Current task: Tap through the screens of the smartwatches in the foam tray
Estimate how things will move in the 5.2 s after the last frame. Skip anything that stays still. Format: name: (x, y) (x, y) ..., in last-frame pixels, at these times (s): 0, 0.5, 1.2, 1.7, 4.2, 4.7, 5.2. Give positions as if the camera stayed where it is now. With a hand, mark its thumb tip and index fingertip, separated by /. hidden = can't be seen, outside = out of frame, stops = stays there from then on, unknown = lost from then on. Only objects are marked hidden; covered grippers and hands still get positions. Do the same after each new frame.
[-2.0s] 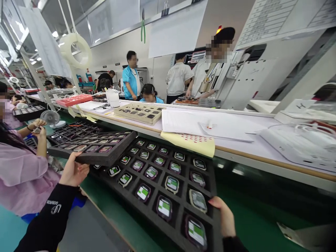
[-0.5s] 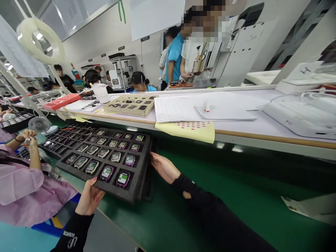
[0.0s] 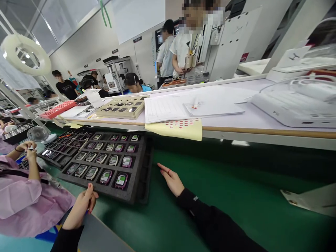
black foam tray of smartwatches: (104, 161) (109, 153) stops
black foam smartwatch tray with yellow label: hidden hidden outside outside outside (217, 226) (221, 229)
left hand: (92, 182)/(97, 200) (94, 179)/(92, 192) (142, 204)/(132, 194) (202, 232)/(220, 220) (170, 215)/(172, 199) (144, 215)/(143, 196) (155, 237)/(142, 204)
right hand: (159, 170)/(156, 163) (161, 177)/(157, 169) (165, 177)/(160, 168) (220, 182)/(213, 173) unknown

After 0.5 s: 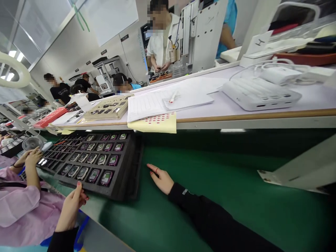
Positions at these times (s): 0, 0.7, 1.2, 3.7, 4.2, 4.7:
black foam smartwatch tray with yellow label: hidden outside outside (233, 241) (194, 212) (199, 214)
left hand: (83, 182)/(84, 194) (129, 200)/(115, 192) (186, 220)/(200, 207) (156, 207)/(159, 192) (133, 210)/(133, 193) (145, 229)/(132, 200)
right hand: (149, 173)/(146, 166) (152, 172)/(147, 164) (200, 171)/(195, 163) unknown

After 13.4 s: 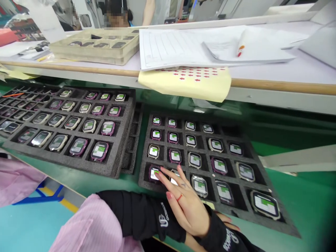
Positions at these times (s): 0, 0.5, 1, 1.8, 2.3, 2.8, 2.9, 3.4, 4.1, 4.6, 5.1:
right hand: (171, 192)/(161, 172) (191, 195)/(179, 176) (224, 195)/(209, 178) (258, 202)/(237, 185) (261, 206)/(239, 192) (276, 197)/(299, 180) (271, 197)/(294, 179) (291, 197)/(292, 182) (306, 198)/(276, 190) (311, 199)/(275, 194) (311, 202)/(281, 197)

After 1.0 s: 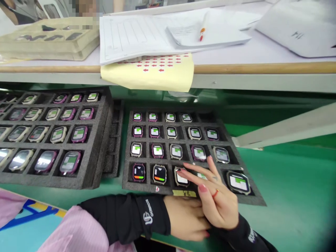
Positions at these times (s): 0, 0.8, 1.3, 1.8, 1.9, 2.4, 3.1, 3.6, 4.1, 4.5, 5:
left hand: (210, 234)/(209, 219) (214, 235)/(221, 228) (217, 239)/(223, 231) stops
right hand: (199, 186)/(183, 172) (228, 185)/(209, 174) (231, 188)/(212, 179) (244, 175)/(260, 157) (241, 176)/(257, 156) (255, 174)/(256, 159) (266, 173)/(244, 169) (270, 173)/(244, 173) (270, 175)/(249, 174) (266, 173)/(246, 173) (261, 170)/(248, 154)

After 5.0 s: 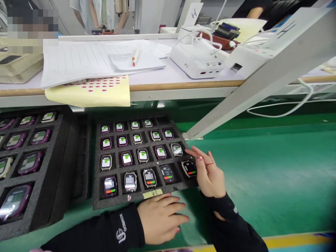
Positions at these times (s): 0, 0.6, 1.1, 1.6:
right hand: (198, 159)/(190, 148) (190, 157)/(178, 148) (166, 160)/(156, 151) (154, 159)/(143, 150)

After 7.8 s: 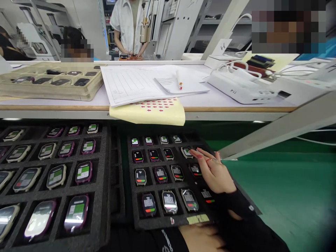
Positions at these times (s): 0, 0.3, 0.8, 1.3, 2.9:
right hand: (197, 157)/(187, 154) (196, 156)/(185, 152) (211, 153)/(199, 150) (207, 154)/(196, 150) (202, 186)/(191, 186)

